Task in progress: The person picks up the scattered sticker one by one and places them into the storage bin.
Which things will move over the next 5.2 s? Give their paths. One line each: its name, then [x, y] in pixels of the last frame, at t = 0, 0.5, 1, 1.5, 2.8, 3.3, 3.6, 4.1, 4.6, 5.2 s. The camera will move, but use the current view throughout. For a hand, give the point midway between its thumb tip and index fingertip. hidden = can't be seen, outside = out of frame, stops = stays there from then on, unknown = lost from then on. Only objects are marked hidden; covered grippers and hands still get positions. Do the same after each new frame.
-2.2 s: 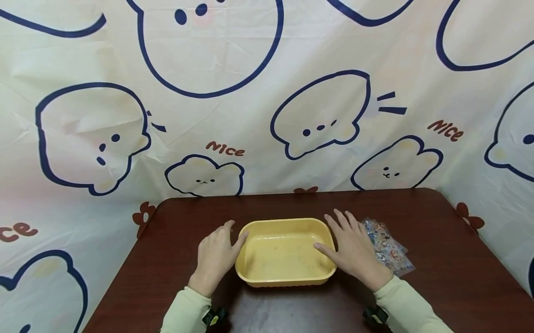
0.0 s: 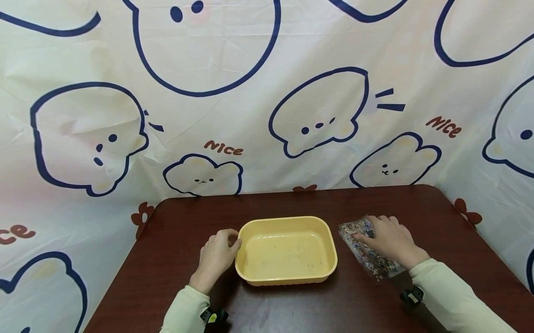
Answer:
clear cartoon sticker sheet: [365, 243] [365, 243] [365, 242] [364, 241] [367, 241] [370, 242] [373, 240] [378, 233] [372, 224] [359, 219]
right hand: [355, 228] [361, 232] [367, 235] [367, 236] [380, 225] [382, 226] [384, 226] [388, 219] [385, 211] [374, 207]

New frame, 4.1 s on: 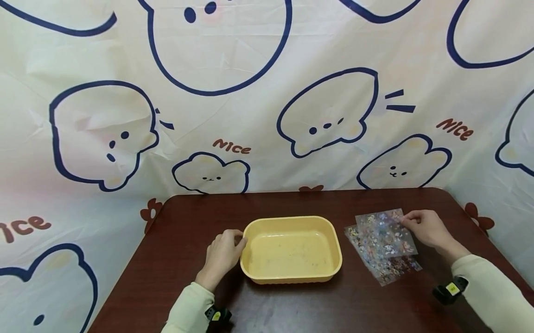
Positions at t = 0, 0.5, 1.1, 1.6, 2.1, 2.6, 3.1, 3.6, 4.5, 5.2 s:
clear cartoon sticker sheet: [386, 234] [381, 226] [369, 221] [357, 226] [344, 230] [334, 236] [326, 239] [319, 244] [309, 251] [307, 253]
right hand: [396, 221] [393, 213] [382, 209] [368, 213] [353, 217] [343, 222] [335, 224] [328, 227] [314, 234] [313, 237]

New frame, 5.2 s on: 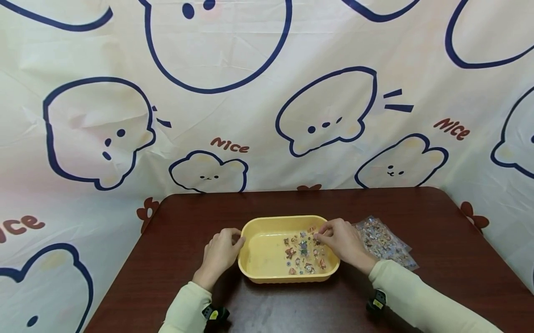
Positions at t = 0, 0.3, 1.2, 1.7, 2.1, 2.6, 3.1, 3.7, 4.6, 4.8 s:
right hand: [311, 236] [309, 239] [308, 236] [313, 232] [318, 229] [323, 226] [330, 225] [342, 225] [356, 228] [359, 230]

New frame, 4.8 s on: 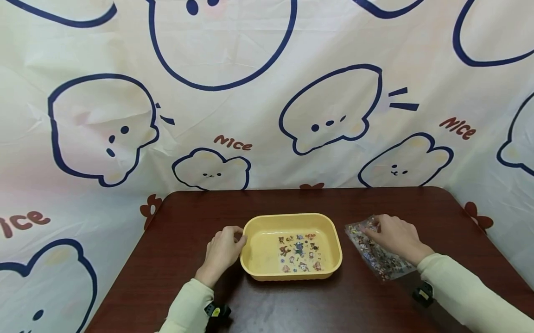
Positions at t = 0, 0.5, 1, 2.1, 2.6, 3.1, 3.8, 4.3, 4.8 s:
clear cartoon sticker sheet: [377, 248] [377, 248] [379, 245] [373, 241] [374, 239] [375, 238] [376, 234] [379, 236] [381, 236]
right hand: [361, 229] [365, 232] [376, 238] [381, 246] [381, 244] [381, 241] [382, 240] [384, 235] [385, 232]

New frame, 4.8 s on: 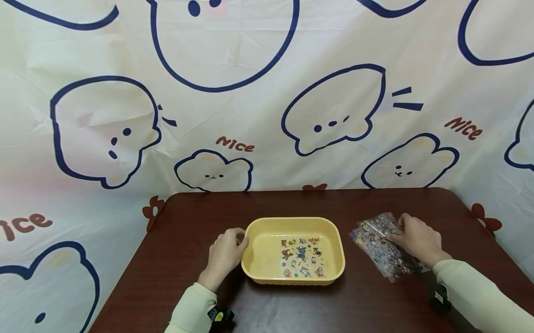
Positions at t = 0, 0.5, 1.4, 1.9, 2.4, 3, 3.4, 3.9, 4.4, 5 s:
clear cartoon sticker sheet: [387, 240] [389, 239] [391, 236] [391, 233] [390, 228] [384, 224] [377, 222] [365, 225] [355, 232] [338, 237]
right hand: [389, 235] [394, 228] [399, 229] [401, 225] [399, 221] [395, 216] [388, 216] [376, 217] [364, 223] [347, 228]

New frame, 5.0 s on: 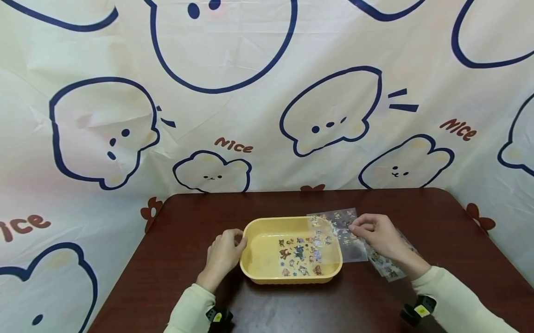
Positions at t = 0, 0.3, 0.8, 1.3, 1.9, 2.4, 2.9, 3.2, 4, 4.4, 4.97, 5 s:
clear cartoon sticker sheet: [336, 237] [329, 239] [312, 243] [303, 248] [299, 252] [294, 253] [286, 257] stops
right hand: [345, 228] [337, 231] [322, 234] [311, 239] [301, 246] [298, 250] [298, 245] [301, 243] [311, 236] [319, 234] [329, 233] [329, 233]

